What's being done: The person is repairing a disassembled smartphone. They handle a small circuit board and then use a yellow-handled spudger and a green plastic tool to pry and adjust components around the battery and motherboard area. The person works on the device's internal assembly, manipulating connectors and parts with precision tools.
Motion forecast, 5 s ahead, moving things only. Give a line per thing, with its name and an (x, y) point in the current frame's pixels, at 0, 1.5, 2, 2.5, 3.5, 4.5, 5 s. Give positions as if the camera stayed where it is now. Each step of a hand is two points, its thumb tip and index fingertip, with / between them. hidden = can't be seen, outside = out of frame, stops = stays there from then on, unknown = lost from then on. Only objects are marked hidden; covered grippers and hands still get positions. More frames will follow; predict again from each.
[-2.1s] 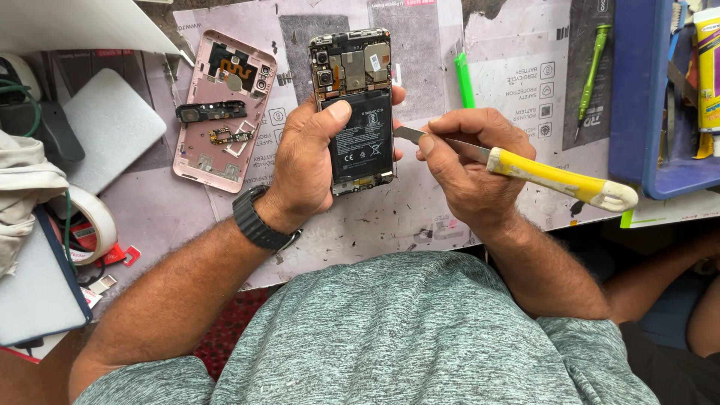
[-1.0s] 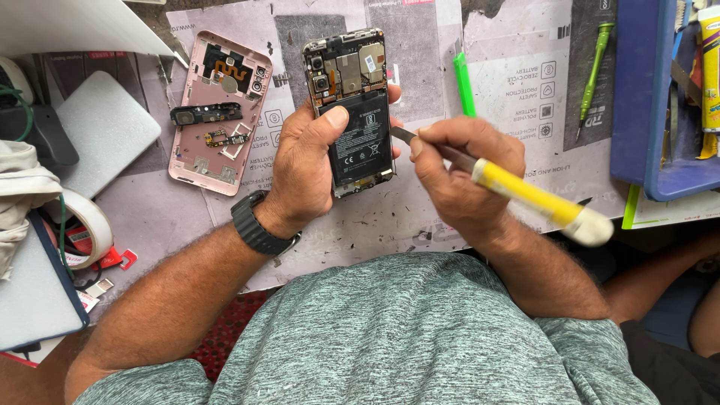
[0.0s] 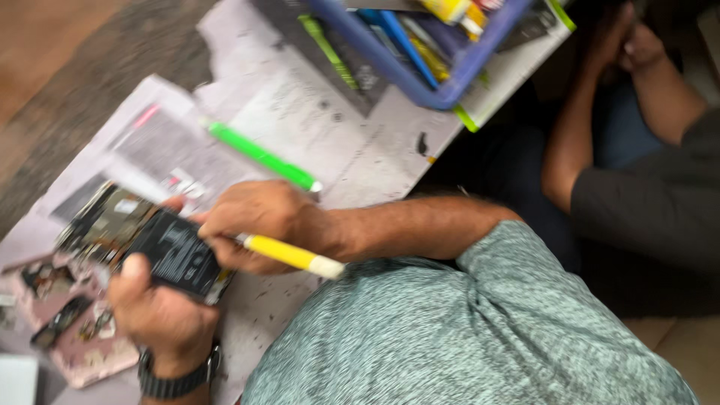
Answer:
opened smartphone with exposed battery: (148, 242) (257, 191) (252, 196) (185, 228) (250, 192) (239, 187) (242, 187)
yellow-handled knife: (270, 249) (370, 241) (389, 256) hidden hidden (421, 194) (394, 158)
left hand: (142, 262)/(163, 213) (225, 193)/(281, 172) (232, 206)/(267, 175) (160, 224)/(208, 190) (221, 185)/(269, 162) (208, 180)/(264, 159) (218, 178)/(262, 154)
right hand: (217, 237)/(214, 229) (292, 240)/(293, 230) (320, 238)/(323, 225) outside (515, 156)/(525, 144) (354, 143)/(358, 132) (395, 130)/(378, 126)

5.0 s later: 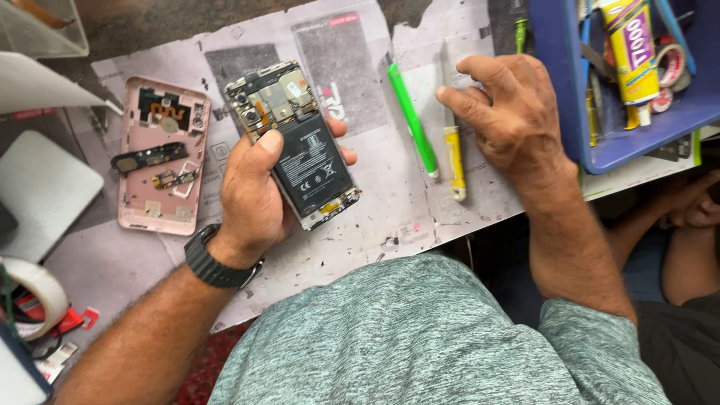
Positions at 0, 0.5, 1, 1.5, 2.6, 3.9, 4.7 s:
green plastic cutter: (412, 117) (408, 139) (412, 213) (405, 215) (388, 243) (358, 259) (372, 235)
left hand: (270, 131)/(316, 108) (260, 139)/(317, 124) (257, 139)/(313, 115) (261, 144)/(316, 125) (261, 135)/(311, 122) (260, 136)/(306, 127) (260, 140)/(319, 136)
right hand: (463, 97)/(447, 90) (413, 145)/(392, 128) (386, 199)/(388, 186) (378, 194)/(379, 185) (357, 237)/(345, 229) (341, 260)/(320, 251) (338, 230)/(336, 212)

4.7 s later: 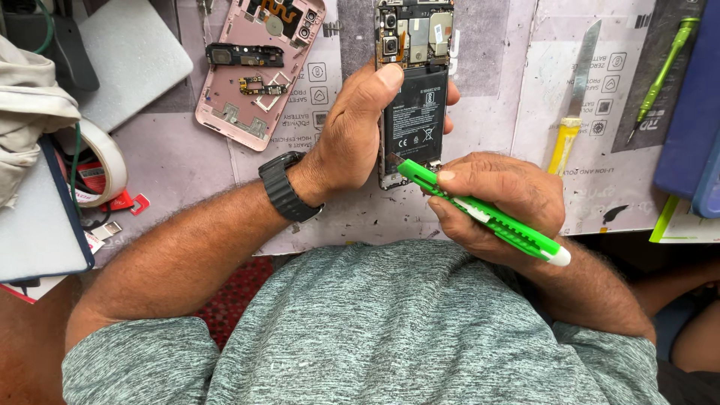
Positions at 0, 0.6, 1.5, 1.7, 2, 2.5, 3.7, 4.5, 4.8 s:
opened smartphone with exposed battery: (414, 90) (416, 85) (416, 80) (415, 78) (407, 87) (418, 90) (399, 89) (408, 91) (410, 92)
yellow-handled knife: (573, 116) (573, 116) (573, 116) (573, 116) (573, 116) (573, 116) (679, 191) (595, 209) (550, 228)
green plastic cutter: (481, 211) (469, 213) (448, 238) (441, 240) (489, 256) (567, 112) stops
left hand: (388, 67)/(441, 85) (395, 72)/(434, 70) (400, 76)/(438, 68) (400, 78)/(437, 67) (390, 70)/(436, 65) (415, 85)/(450, 67) (401, 84)/(431, 58) (410, 101)/(442, 72) (412, 104)/(446, 80)
right hand: (434, 194)/(448, 174) (424, 194)/(434, 175) (433, 226)/(425, 196) (434, 225)/(424, 199) (445, 224)/(460, 200) (544, 113)/(556, 90) (604, 167)/(638, 145) (552, 159)/(567, 125) (503, 194)/(502, 153)

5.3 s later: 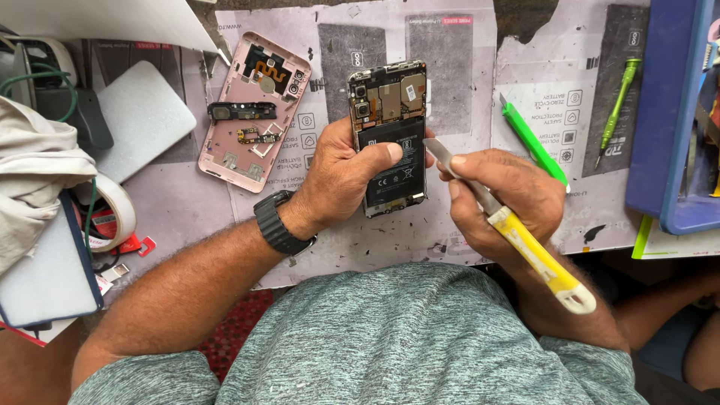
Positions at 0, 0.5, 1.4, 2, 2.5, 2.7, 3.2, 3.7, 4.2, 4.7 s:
opened smartphone with exposed battery: (390, 137) (384, 130) (382, 125) (378, 128) (379, 132) (381, 135) (373, 126) stops
yellow-handled knife: (506, 223) (509, 232) (512, 243) (480, 264) (485, 246) (481, 239) (448, 271) (447, 273) (455, 253) (440, 257)
left hand: (393, 152)/(420, 128) (387, 146)/(415, 121) (385, 136)/(412, 110) (366, 121)/(403, 106) (356, 110)/(406, 119) (358, 113)/(397, 116) (346, 99)/(403, 118) (347, 98)/(404, 117) (355, 108)/(402, 112) (359, 107)/(395, 107)
right hand: (455, 178)/(460, 157) (459, 193)/(458, 168) (452, 189)/(464, 176) (426, 233)/(418, 216) (418, 213)/(412, 211) (416, 210)/(413, 207) (409, 230)/(405, 219) (412, 233)/(407, 222) (397, 218)/(394, 211) (387, 213)/(384, 209)

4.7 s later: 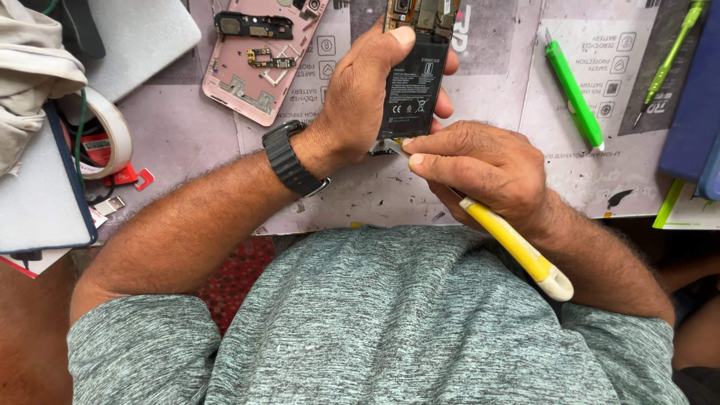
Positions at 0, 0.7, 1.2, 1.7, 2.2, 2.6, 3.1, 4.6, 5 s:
opened smartphone with exposed battery: (414, 63) (411, 51) (418, 58) (426, 66) (433, 84) (428, 76) (425, 70) (430, 67) (429, 62)
yellow-handled knife: (478, 214) (440, 225) (465, 227) (570, 203) (607, 164) (597, 164) (586, 164) (548, 164) (546, 158)
left hand: (397, 32)/(437, 38) (390, 17)/(439, 41) (397, 24)/(447, 53) (402, 27)/(462, 52) (404, 37)/(474, 58) (400, 36)/(468, 47) (398, 31)/(468, 32) (400, 38)/(466, 45) (403, 44)/(462, 43)
right hand: (417, 163)/(416, 157) (411, 188)/(409, 173) (420, 179)/(417, 166) (472, 177)/(483, 155) (505, 112)/(523, 95) (507, 114)/(519, 99) (503, 98)/(517, 86) (452, 128)/(459, 113) (451, 127)/(456, 116)

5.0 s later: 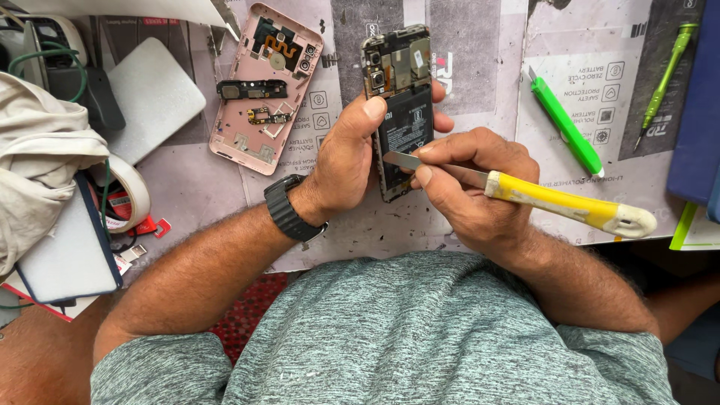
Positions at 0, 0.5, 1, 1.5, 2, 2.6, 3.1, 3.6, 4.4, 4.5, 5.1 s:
opened smartphone with exposed battery: (401, 110) (390, 106) (388, 103) (386, 111) (398, 106) (394, 114) (401, 125) (389, 126) stops
yellow-handled knife: (518, 190) (488, 197) (477, 215) (519, 205) (489, 188) (490, 169) stops
green plastic cutter: (565, 125) (565, 125) (565, 125) (565, 125) (565, 125) (554, 111) (523, 161) (554, 148) stops
translucent yellow screwdriver: hidden hidden hidden hidden outside outside outside (709, 147) outside outside outside
left hand: (372, 101)/(432, 89) (369, 103)/(417, 68) (374, 104)/(420, 87) (369, 103)/(420, 82) (383, 104)/(418, 67) (375, 111)/(410, 67) (390, 125)/(415, 74) (380, 123)/(404, 83) (388, 119)/(414, 79) stops
right hand: (427, 165)/(430, 156) (408, 170)/(416, 160) (404, 168)/(412, 158) (436, 181)/(445, 165) (476, 152)/(479, 127) (545, 108)/(566, 86) (537, 142)/(531, 123) outside outside outside outside

